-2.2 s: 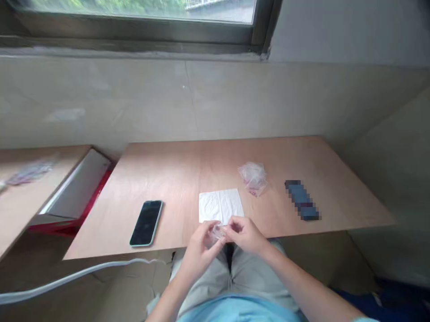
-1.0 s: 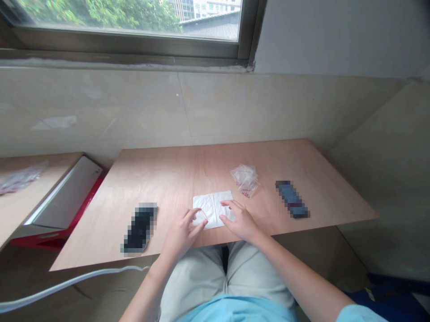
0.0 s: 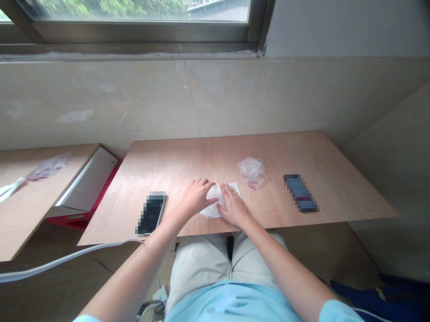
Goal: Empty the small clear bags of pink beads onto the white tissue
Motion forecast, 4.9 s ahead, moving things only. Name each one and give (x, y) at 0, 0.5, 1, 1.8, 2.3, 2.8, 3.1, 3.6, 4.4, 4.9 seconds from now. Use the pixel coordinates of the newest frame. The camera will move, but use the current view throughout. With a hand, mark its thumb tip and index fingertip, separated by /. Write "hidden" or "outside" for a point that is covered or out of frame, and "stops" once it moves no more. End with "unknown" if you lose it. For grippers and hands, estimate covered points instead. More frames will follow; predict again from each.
small clear plastic bag: (212, 193) (202, 188) (212, 197) (198, 185) (194, 180) (191, 175) (189, 176) (186, 178) (190, 176) (190, 176)
small clear plastic bag: hidden hidden hidden hidden hidden hidden (258, 174) (268, 184) (224, 228) (222, 233)
left hand: (218, 198)/(216, 187) (198, 176)/(210, 179) (217, 203)/(217, 192) (206, 186)/(206, 176) (202, 180)/(202, 171) (208, 185)/(202, 172) (207, 184)/(198, 169) (198, 186)/(200, 179) (224, 221)/(223, 229) (223, 223)/(221, 236)
right hand: (219, 204)/(220, 186) (231, 198)/(227, 182) (230, 204)/(223, 185) (225, 204)/(221, 186) (225, 204)/(220, 186) (244, 183)/(241, 174) (259, 175)/(260, 167) (267, 176)/(268, 179) (224, 223)/(227, 229) (221, 229)/(223, 233)

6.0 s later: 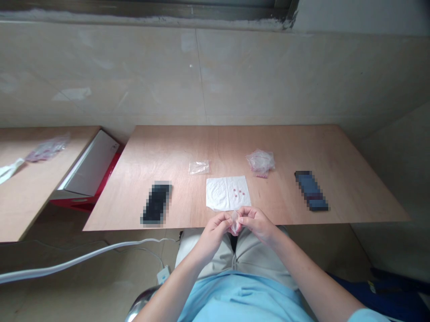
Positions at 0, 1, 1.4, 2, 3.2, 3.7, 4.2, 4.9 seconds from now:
small clear plastic bag: (234, 224) (234, 226) (231, 223) (227, 218) (216, 203) (222, 192) (226, 190) (228, 191)
left hand: (233, 222)/(234, 229) (244, 238)/(239, 212) (242, 231)/(236, 210) (236, 226)/(234, 207) (224, 208)/(223, 196) (221, 197)/(223, 188) (222, 194)/(225, 186) (225, 188)/(229, 184)
right hand: (237, 220)/(241, 224) (239, 220)/(243, 225) (238, 218)/(243, 223) (235, 224)/(234, 226) (252, 197)/(253, 181) (231, 198)/(230, 177) stops

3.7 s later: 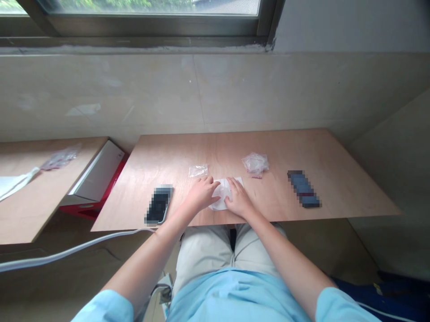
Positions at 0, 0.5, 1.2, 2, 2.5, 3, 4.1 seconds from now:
small clear plastic bag: (219, 191) (223, 189) (225, 189) (226, 187) (224, 189) (223, 188) (203, 175)
left hand: (218, 196)/(220, 187) (219, 193)/(222, 185) (221, 187)/(225, 184) (220, 186)/(231, 181) (217, 189)/(236, 176) (217, 192)/(233, 175) (207, 186)/(211, 173)

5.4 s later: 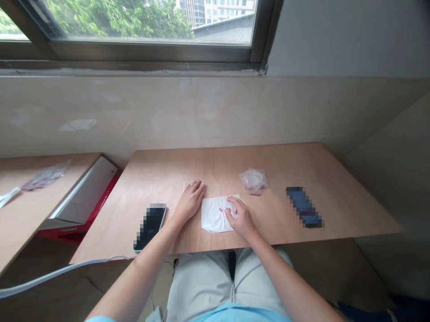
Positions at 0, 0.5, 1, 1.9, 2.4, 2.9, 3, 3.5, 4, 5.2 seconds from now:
small clear plastic bag: hidden (254, 179) (260, 179) (231, 253) (228, 251) (230, 252) (230, 253) (229, 251) (229, 250) (223, 251)
left hand: (203, 193)/(207, 184) (201, 192)/(202, 184) (202, 192)/(202, 189) (232, 244)/(229, 256) (229, 247)/(228, 261) (229, 248)/(228, 262) (230, 248)/(228, 263) (229, 247)/(228, 261) (242, 277)/(234, 231) (228, 257)/(231, 245)
right hand: (228, 211)/(226, 201) (257, 177)/(254, 169) (264, 179)/(263, 177) (229, 250)/(232, 253) (226, 248)/(233, 251) (229, 251)/(234, 251) (229, 252)/(235, 252) (231, 250)/(237, 250) (232, 248)/(237, 251) (228, 270)/(218, 256)

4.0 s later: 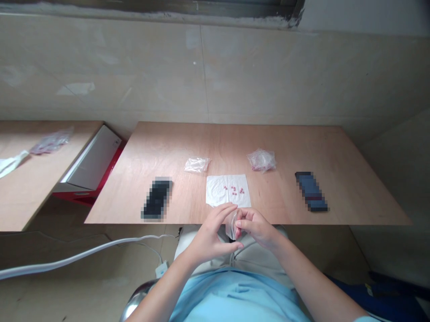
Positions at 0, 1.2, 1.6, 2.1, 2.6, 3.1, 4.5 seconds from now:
small clear plastic bag: (232, 225) (226, 226) (227, 237) (227, 230) (226, 224) (218, 204) (215, 178)
left hand: (244, 250)/(239, 208) (230, 231)/(234, 221) (229, 237)/(233, 231) (227, 234)/(233, 223) (232, 229)/(233, 213) (224, 210)/(220, 200) (217, 176)/(220, 175)
right hand: (235, 224)/(240, 226) (230, 242)/(221, 229) (226, 255)/(228, 248) (227, 251)/(223, 241) (232, 241)/(221, 223) (248, 208)/(242, 195) (229, 194)/(230, 175)

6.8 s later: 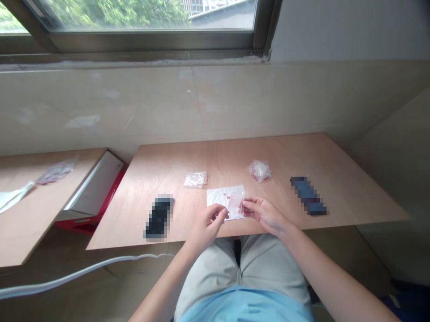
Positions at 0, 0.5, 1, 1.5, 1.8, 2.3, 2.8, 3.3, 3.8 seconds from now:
small clear plastic bag: (236, 203) (237, 231) (233, 229) (235, 229) (236, 226) (233, 223) (231, 224) (229, 228) (218, 205)
left hand: (226, 211)/(228, 217) (240, 223)/(237, 234) (234, 223)/(234, 234) (235, 222)/(237, 236) (230, 221)/(228, 233) (243, 234)/(236, 212) (230, 217)/(237, 220) (230, 218)/(235, 217) (225, 210)/(223, 199)
right hand: (244, 203)/(242, 207) (233, 231)/(239, 230) (235, 229)/(236, 231) (237, 227)/(240, 229) (238, 223)/(243, 223) (240, 220)/(245, 216) (237, 224)/(236, 227) (238, 221)/(236, 220) (232, 215)/(232, 188)

